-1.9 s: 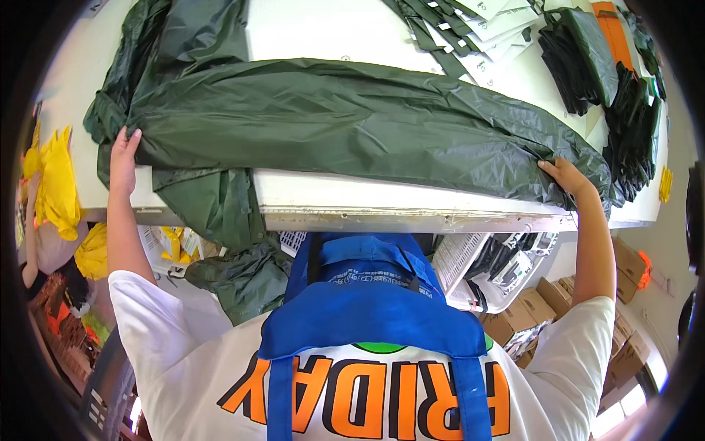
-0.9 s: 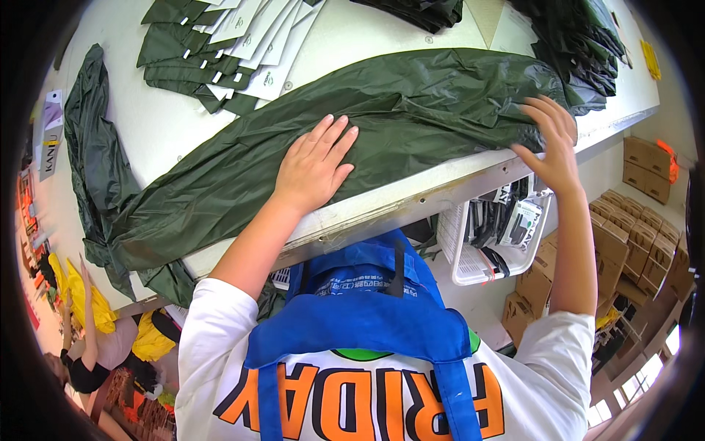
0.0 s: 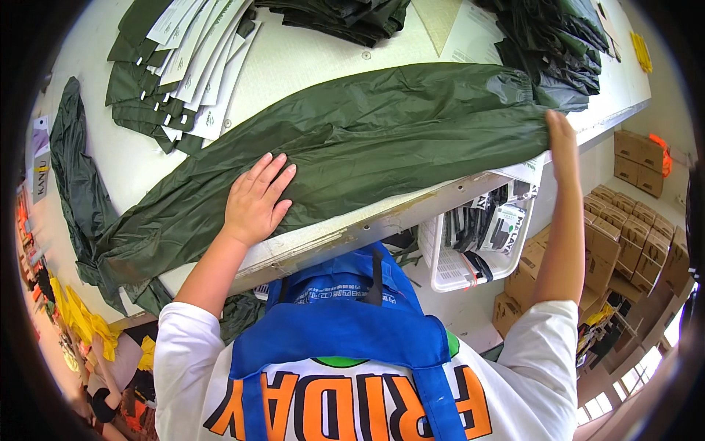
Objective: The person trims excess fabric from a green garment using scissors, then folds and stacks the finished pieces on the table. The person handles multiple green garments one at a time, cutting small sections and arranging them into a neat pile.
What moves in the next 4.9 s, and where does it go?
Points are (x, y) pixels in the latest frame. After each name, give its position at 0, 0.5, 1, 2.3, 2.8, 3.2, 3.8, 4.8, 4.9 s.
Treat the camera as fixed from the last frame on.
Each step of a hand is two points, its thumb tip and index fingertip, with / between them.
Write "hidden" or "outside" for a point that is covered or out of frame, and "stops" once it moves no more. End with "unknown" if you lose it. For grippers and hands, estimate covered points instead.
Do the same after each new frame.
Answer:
dark green rain pants: (331, 149) (323, 146) (341, 154) (330, 148) (332, 148) (326, 145) (322, 158) (316, 149) (323, 146)
left hand: (287, 201)/(294, 170) (315, 194)/(316, 161) (320, 199)/(314, 172) (320, 197)/(319, 166) (320, 198)/(319, 167) (320, 200)/(320, 167) (321, 198)/(320, 168) (322, 187)/(320, 150) (321, 183)/(319, 152)
right hand: (550, 111)/(545, 121) (556, 129)/(547, 115) (579, 197)/(580, 168) (422, 70)/(417, 76) (423, 69)/(425, 73) (447, 64)/(446, 45) (429, 149)/(443, 127) (485, 46)/(484, 38) (466, 76)/(467, 67)

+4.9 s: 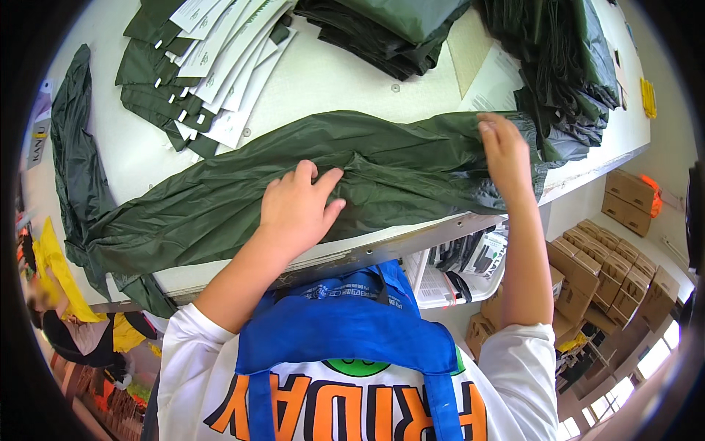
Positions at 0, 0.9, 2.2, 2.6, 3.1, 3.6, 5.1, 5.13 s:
dark green rain pants: (342, 171) (389, 167) (384, 178) (392, 175) (384, 176) (400, 175) (395, 213) (396, 213)
small pink thread snips: hidden (468, 130) (480, 87) (463, 117) (480, 69) (501, 63) stops
left hand: (334, 206)/(335, 175) (414, 130)/(411, 131) (425, 127)/(413, 124) (423, 108)/(411, 109) (413, 122)/(385, 105) (433, 185)/(429, 155) (419, 193)/(432, 165) (419, 192)/(433, 164)
right hand: (486, 123)/(487, 113) (470, 142)/(475, 121) (484, 99)/(486, 86) (467, 125)/(463, 114) (487, 91)/(493, 68) (516, 181)/(521, 166) (497, 220)/(497, 216) (497, 220)/(497, 216)

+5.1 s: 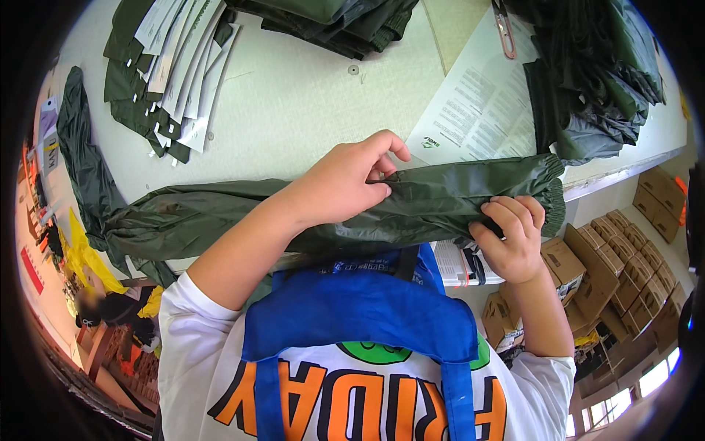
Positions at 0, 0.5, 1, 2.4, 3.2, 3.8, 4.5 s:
dark green rain pants: (352, 218) (355, 216) (353, 205) (361, 203) (353, 205) stops
small pink thread snips: (503, 31) (503, 31) (503, 31) (451, 146) (427, 159) (425, 160) (485, 84)
left hand: (382, 195)/(402, 161) (374, 180)/(400, 154) (400, 171)/(401, 158) (391, 141)/(385, 138) (391, 157)/(387, 139) (390, 155)/(387, 138) (386, 177)/(393, 151)
right hand: (482, 232)/(480, 229) (424, 177)/(430, 166) (428, 149)/(429, 141) (453, 158)/(456, 138) (434, 170)/(436, 148) (433, 169)/(434, 149) (453, 179)/(453, 164)

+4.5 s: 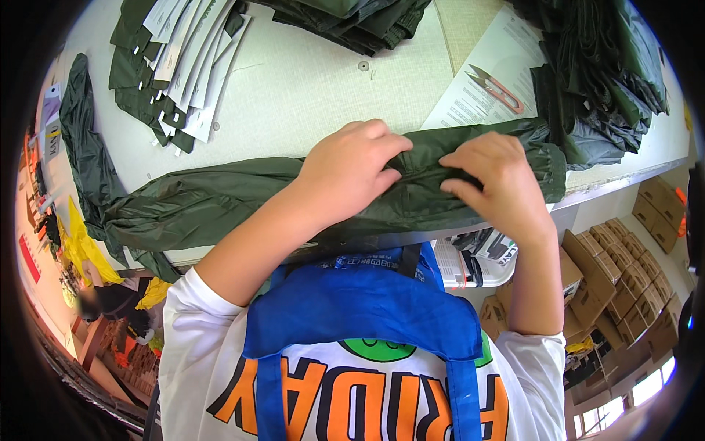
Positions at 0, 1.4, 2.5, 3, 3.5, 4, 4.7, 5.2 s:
dark green rain pants: (358, 204) (374, 184) (312, 180) (296, 176) (315, 163) (179, 199) (202, 194) (223, 192)
left hand: (393, 174)/(401, 147) (401, 139)/(412, 105) (302, 186)/(298, 155) (315, 194)/(315, 172) (328, 189)/(330, 155) (339, 218)/(338, 187) (201, 213)/(176, 208) (188, 214)/(184, 209)
right hand: (459, 178)/(459, 163) (532, 206)/(543, 166) (386, 219)/(390, 191) (433, 190)/(458, 158) (560, 176)/(553, 165) (164, 326)/(146, 292) (365, 206)/(382, 170) (428, 171)/(435, 163)

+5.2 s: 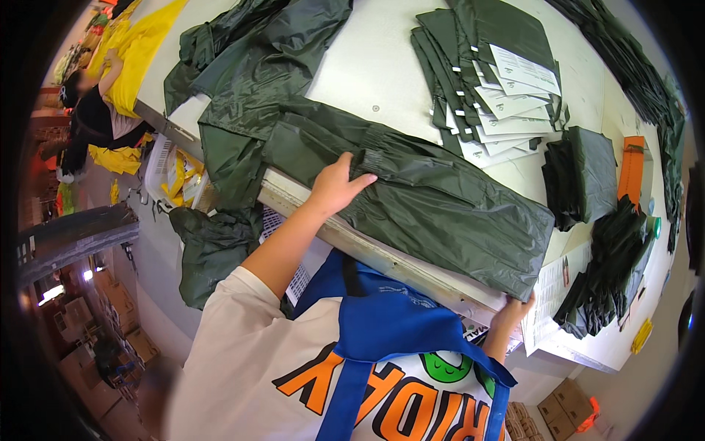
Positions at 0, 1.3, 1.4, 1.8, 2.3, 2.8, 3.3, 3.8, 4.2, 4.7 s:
dark green rain pants: (402, 193) (411, 197) (409, 197) (412, 198) (411, 192) (405, 173) (401, 178) (411, 175) (441, 196) (606, 171)
left hand: (372, 175)/(354, 163) (432, 223)/(440, 187) (424, 216)/(429, 178) (309, 169)/(292, 159) (443, 229)/(443, 191) (369, 153)/(384, 157) (345, 152)/(340, 147) (374, 163)/(372, 130) (373, 173)/(362, 157) (591, 173)/(569, 159)
right hand: (519, 289)/(525, 287) (532, 249)/(530, 243) (533, 259)/(532, 248) (509, 285)/(527, 270) (519, 269)/(522, 257) (367, 219)/(401, 160) (438, 222)/(475, 204) (418, 197)/(442, 171) (474, 242)/(491, 226) (619, 269)/(623, 259)

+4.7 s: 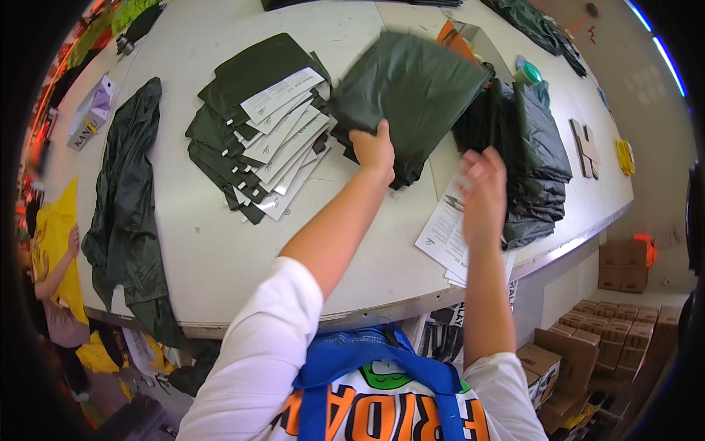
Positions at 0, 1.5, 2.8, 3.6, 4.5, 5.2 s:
dark green rain pants: (408, 97) (427, 97) stops
dark green hooded rain jacket: (125, 209) (137, 251) hidden (165, 124) (108, 175) (148, 171)
left hand: (384, 117)/(364, 126) (192, 326)/(189, 318) unknown
right hand: (480, 170)/(488, 151) (213, 307)/(209, 294) outside (201, 161)/(215, 129) (142, 295)/(133, 290) (168, 209)/(165, 183)

